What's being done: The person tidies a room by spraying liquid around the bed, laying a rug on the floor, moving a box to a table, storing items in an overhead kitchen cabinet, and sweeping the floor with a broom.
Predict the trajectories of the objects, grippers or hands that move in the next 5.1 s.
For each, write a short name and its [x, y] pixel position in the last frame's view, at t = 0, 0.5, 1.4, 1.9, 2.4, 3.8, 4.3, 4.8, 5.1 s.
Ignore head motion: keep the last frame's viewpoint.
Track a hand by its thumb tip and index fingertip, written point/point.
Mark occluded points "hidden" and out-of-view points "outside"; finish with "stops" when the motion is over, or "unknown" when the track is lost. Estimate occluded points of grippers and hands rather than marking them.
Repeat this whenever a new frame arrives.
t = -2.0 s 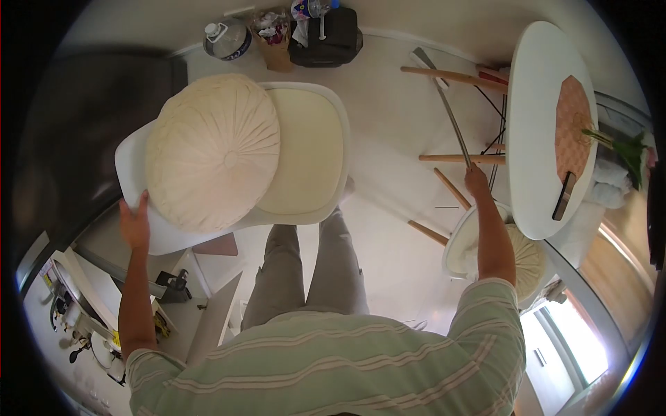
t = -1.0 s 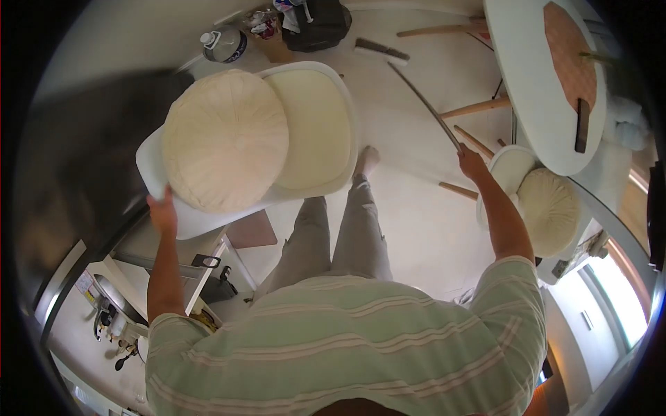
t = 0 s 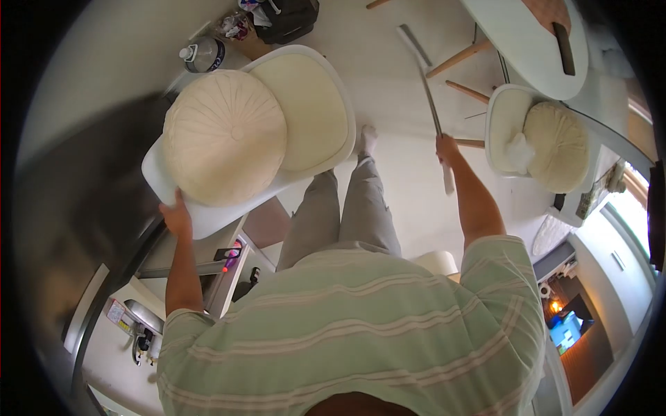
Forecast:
long-handled broom: [430, 99] [431, 195] [442, 198] [423, 213] [389, 241] [385, 230] [427, 206] [452, 272] [489, 255]
white chair with wooden legs: [273, 130] [292, 129] [414, 89] [428, 59] [396, 27] [516, 82] stops
round cream cushion: [225, 137] [243, 130] [364, 47] [401, 18] outside [389, 1] [484, 34] stops
left hand: [179, 189]/[168, 200] [190, 180]/[178, 191] [290, 37]/[257, 37] outside outside outside [466, 45]/[485, 6] [548, 142]/[572, 125] [598, 163]/[611, 155]
right hand: [434, 147]/[437, 143] [457, 261]/[459, 257] [442, 252]/[443, 252] [419, 268]/[420, 268] [376, 291]/[375, 293] [342, 255]/[348, 253] [397, 226]/[395, 226] [439, 280]/[437, 283] [473, 257]/[473, 258]

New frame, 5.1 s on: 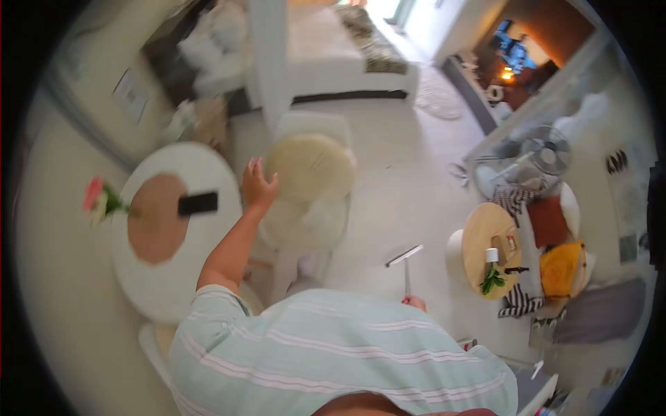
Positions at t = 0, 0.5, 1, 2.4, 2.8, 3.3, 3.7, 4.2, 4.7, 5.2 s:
long-handled broom: [407, 276] [398, 248] [408, 197] [266, 197] [272, 189] [320, 175] [356, 171] [384, 206] [380, 229] [376, 228]
white chair with wooden legs: [307, 192] [316, 191] [307, 208] [313, 270] [311, 268] [308, 263] [311, 254] [287, 222] [277, 204] [276, 201]
round cream cushion: [310, 168] [310, 168] [314, 191] hidden hidden [320, 266] [329, 241] [318, 219] [298, 215] [291, 210]
left hand: [277, 175]/[261, 158] [319, 131]/[307, 112] [328, 136]/[310, 132] [321, 227]/[303, 225] [320, 229]/[298, 229] [317, 222]/[295, 221] [314, 207]/[292, 203] [290, 156]/[271, 147] [258, 143]/[250, 130] [304, 236]/[310, 212]
right hand: [404, 296]/[403, 300] [402, 282]/[407, 283] [426, 229]/[429, 226] [295, 187]/[294, 188] [304, 179]/[302, 181] [360, 165]/[361, 165] [396, 172]/[397, 172] [416, 227]/[417, 230] [404, 259]/[407, 261] [392, 260]/[395, 265]

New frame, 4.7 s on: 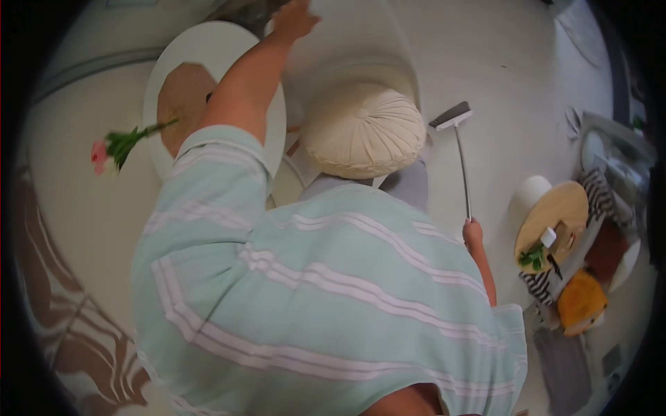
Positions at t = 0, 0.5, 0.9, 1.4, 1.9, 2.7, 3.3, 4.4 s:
long-handled broom: [463, 166] [458, 165] [456, 169] [451, 226] [448, 108] [480, 272] [465, 219] [472, 222]
round cream cushion: [364, 130] [357, 120] [369, 68] [378, 72] [390, 83] [427, 138] stops
left hand: [316, 20]/[303, 0] [364, 164]/[381, 132] [341, 43]/[349, 25] [341, 51]/[343, 24] [339, 63]/[347, 26] [398, 127]/[406, 87] [441, 152]/[465, 117] [482, 143]/[512, 116]
right hand: [468, 220]/[470, 220] [455, 216]/[455, 218] [448, 218]/[449, 219] [433, 271]/[436, 270] [449, 148]/[447, 143] [454, 295]/[453, 294] [444, 254]/[443, 250] [451, 247]/[449, 244]

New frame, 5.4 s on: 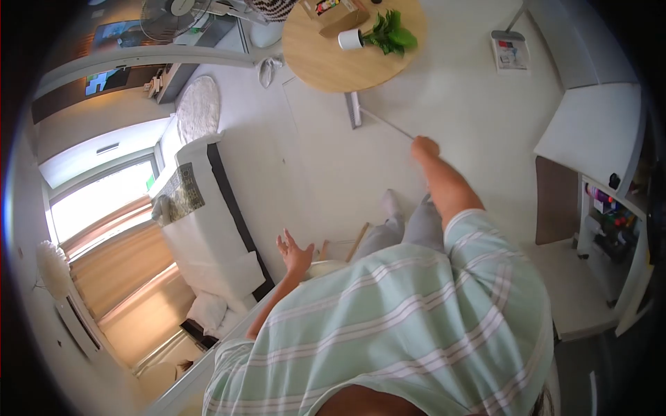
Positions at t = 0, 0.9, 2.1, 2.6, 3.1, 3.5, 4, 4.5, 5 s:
long-handled broom: [387, 124] [504, 135] [527, 141] [510, 182] [487, 141] [462, 160] [497, 93] [527, 107] [546, 58]
long-handled dustpan: [510, 51] [510, 51] [510, 51] [510, 51] [510, 51] [510, 51] outside [570, 11] [565, 5]
left hand: [313, 247]/[283, 231] [317, 221]/[286, 210] [309, 190]/[279, 174] [365, 20]/outside unknown
right hand: [418, 146]/[419, 147] [530, 181]/[528, 187] [558, 205]/[559, 197] [514, 265]/[522, 261] [454, 204]/[454, 206] [435, 135]/[433, 137] [460, 72]/[458, 75] [492, 94]/[491, 100] [517, 63]/[514, 66]

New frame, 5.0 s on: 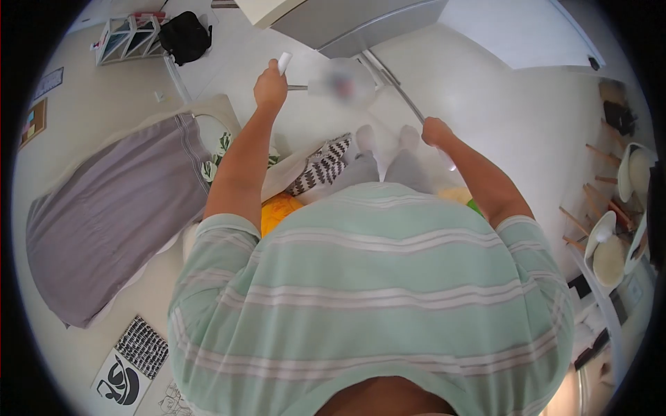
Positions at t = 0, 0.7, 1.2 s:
long-handled broom: [406, 99] [346, 124] [340, 141]
left hand: [282, 75]/[276, 68] [281, 87]/[277, 86] [282, 89]/[278, 87]
right hand: [428, 132]/[429, 131] [377, 166]/[379, 165] [374, 179]/[376, 175]

